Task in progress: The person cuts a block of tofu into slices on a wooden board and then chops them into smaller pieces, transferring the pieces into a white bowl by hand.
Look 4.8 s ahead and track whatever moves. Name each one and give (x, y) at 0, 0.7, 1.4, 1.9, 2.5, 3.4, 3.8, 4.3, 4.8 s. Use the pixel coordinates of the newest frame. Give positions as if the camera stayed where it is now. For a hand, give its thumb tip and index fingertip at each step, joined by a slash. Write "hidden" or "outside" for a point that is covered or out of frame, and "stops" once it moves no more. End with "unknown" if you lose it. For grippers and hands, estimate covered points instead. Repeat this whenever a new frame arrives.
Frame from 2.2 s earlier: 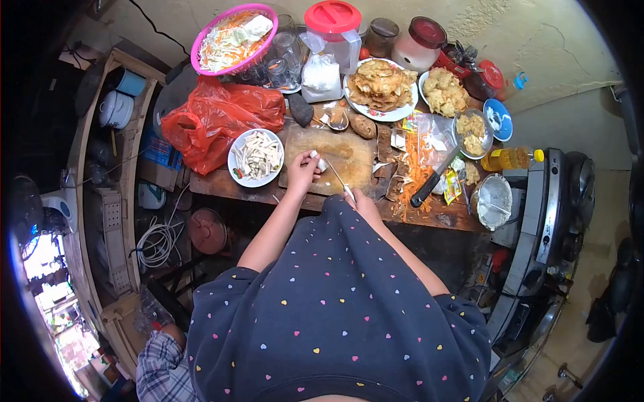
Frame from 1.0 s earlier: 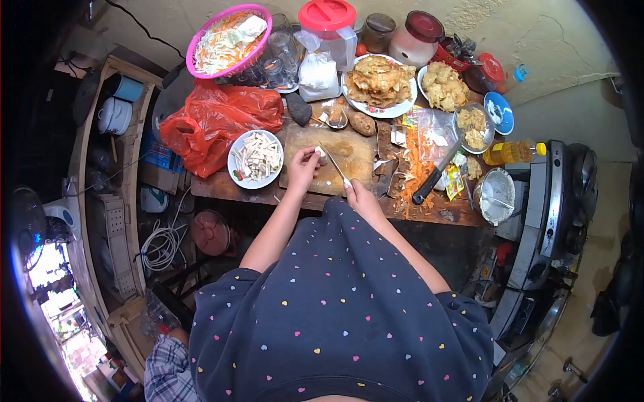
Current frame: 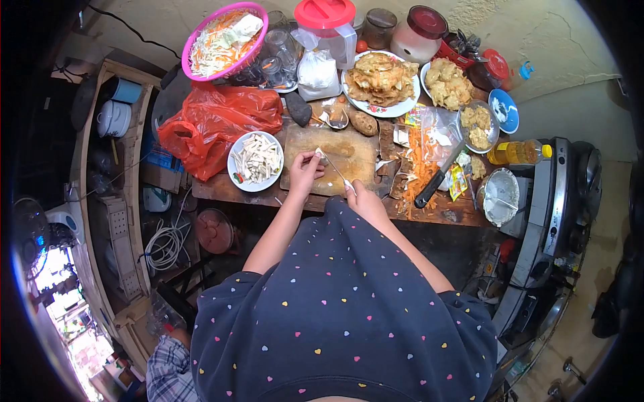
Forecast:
small white-handled knife: (340, 175) (336, 170) (338, 173) (339, 175) (339, 174) (334, 169) (330, 166) (334, 170) (338, 177)
right hand: (347, 187)/(353, 190) (343, 179)/(350, 186) (344, 187)/(351, 191) (345, 188)/(353, 193) (345, 186)/(353, 192) (337, 177)/(346, 184) (333, 173)/(341, 180) (336, 181)/(340, 184) (341, 189)/(344, 193)

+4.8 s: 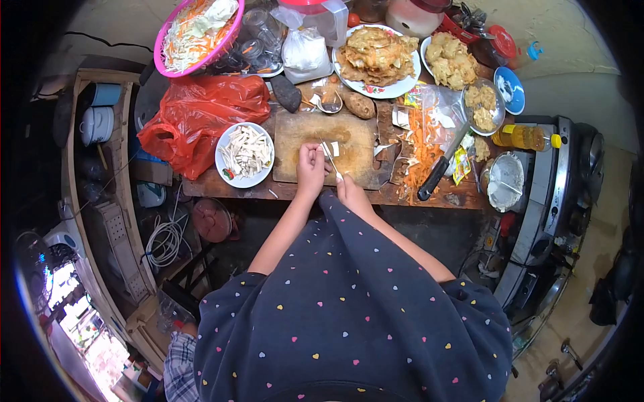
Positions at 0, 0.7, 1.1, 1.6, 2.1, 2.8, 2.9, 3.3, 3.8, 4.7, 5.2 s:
small white-handled knife: (334, 166) (335, 171) (330, 164) (344, 172) (340, 173) (340, 170) (339, 171) (333, 162) (337, 170) (349, 174) (339, 175)
right hand: (338, 179)/(341, 182) (340, 185)/(343, 191) (333, 178)/(340, 182) (351, 187)/(354, 194) (348, 189)/(354, 193) (346, 182)/(355, 187) (344, 181)/(353, 186) (337, 172)/(346, 178) (340, 182)/(346, 188) (352, 189)/(357, 192) (344, 191)/(350, 193)

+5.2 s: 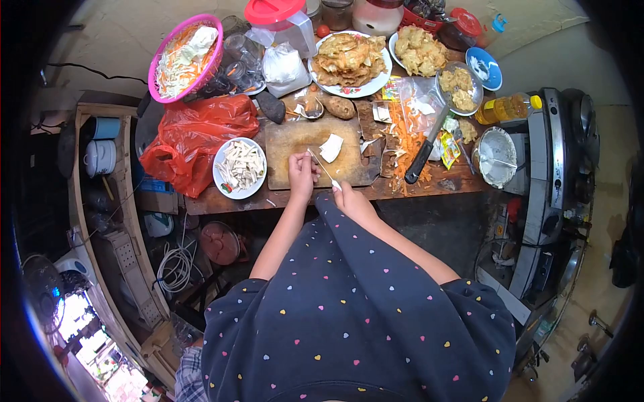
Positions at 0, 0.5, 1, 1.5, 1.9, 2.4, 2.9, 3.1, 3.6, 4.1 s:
small white-handled knife: (328, 174) (326, 173) (323, 172) (321, 169) (321, 167) (321, 166) (321, 166) (313, 162) stops
white tofu block: (309, 154) (310, 153) (308, 151) (308, 153) (308, 156) (305, 153) (307, 148) (306, 147) (301, 141) (301, 141)
left hand: (307, 153)/(308, 155) (307, 152)/(307, 158) (306, 152)/(306, 159) (306, 152)/(305, 159) (307, 152)/(306, 155) (308, 154)/(307, 157) (308, 152)/(302, 151) (340, 168)/(338, 155) (353, 178)/(361, 169) (350, 180)/(362, 166)
right hand: (334, 188)/(342, 191) (332, 186)/(340, 192) (327, 181)/(336, 190) (323, 176)/(333, 186) (324, 176)/(331, 182) (325, 178)/(334, 180) (325, 177)/(333, 181) (326, 184)/(328, 182) (330, 189)/(329, 182) (331, 189)/(331, 188)

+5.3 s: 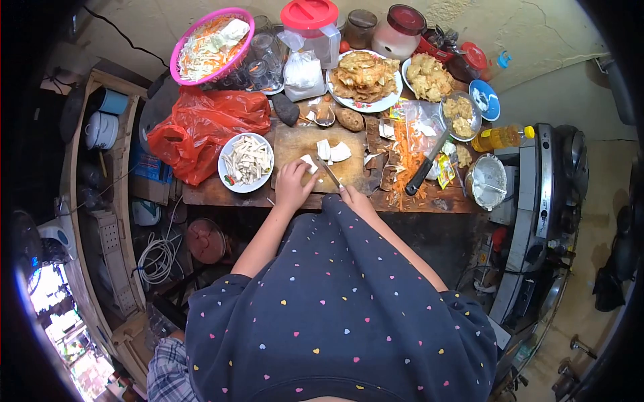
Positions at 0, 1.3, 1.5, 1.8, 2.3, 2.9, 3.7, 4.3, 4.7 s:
left hand: (315, 177)/(309, 166) (315, 172)/(302, 160) (310, 172)/(299, 159) (309, 179)/(300, 163) (310, 176)/(304, 162) (310, 176)/(306, 167) (331, 163)/(339, 141) (310, 176)/(303, 162) (312, 177)/(304, 166)
right hand: (341, 189)/(344, 195) (335, 185)/(342, 189) (334, 185)/(342, 189) (333, 187)/(340, 188) (333, 190)/(339, 192) (329, 191)/(336, 194) (327, 192)/(336, 196) (332, 188)/(338, 193) (333, 188)/(340, 194)

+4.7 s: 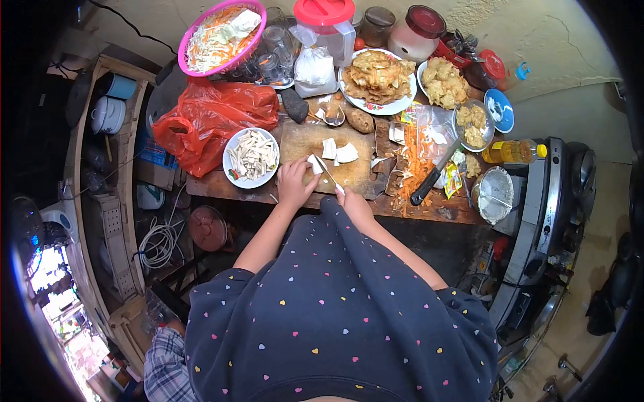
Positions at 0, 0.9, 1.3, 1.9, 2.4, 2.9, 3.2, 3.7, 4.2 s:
left hand: (317, 177)/(310, 165) (318, 175)/(312, 164) (344, 162)/(348, 139) (329, 159)/(325, 139) (315, 178)/(310, 166) (332, 164)/(330, 140) (338, 163)/(345, 140) (321, 165)/(316, 145) (312, 179)/(307, 170)

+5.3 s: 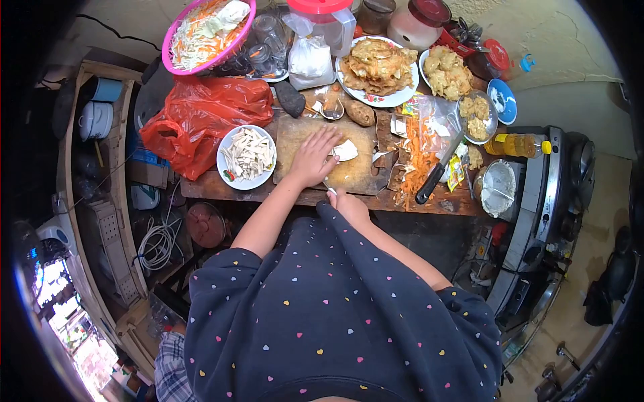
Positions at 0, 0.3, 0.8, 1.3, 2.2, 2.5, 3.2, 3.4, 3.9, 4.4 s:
white tofu block: hidden hidden (309, 167) (309, 166) hidden hidden (323, 156) stops
white tofu chunk: (327, 147) (327, 147) (327, 147) (327, 147) (327, 147) (327, 147) (294, 166) (301, 169) (310, 166) (315, 163)
left hand: (337, 157)/(340, 135) (333, 155)/(340, 136) (306, 175)/(300, 165) (309, 177)/(304, 167) (329, 158)/(333, 135) (330, 159)/(328, 131) (302, 173)/(284, 155) (308, 175)/(293, 157) (318, 173)/(306, 159) (322, 161)/(316, 140)
right hand: (329, 193)/(339, 199) (329, 192)/(337, 198) (333, 189)/(338, 198) (329, 193)/(338, 200) (327, 190)/(337, 198) (331, 188)/(338, 196) (332, 194)/(337, 205) (340, 186)/(343, 195) (337, 188)/(341, 194) (334, 188)/(341, 192)

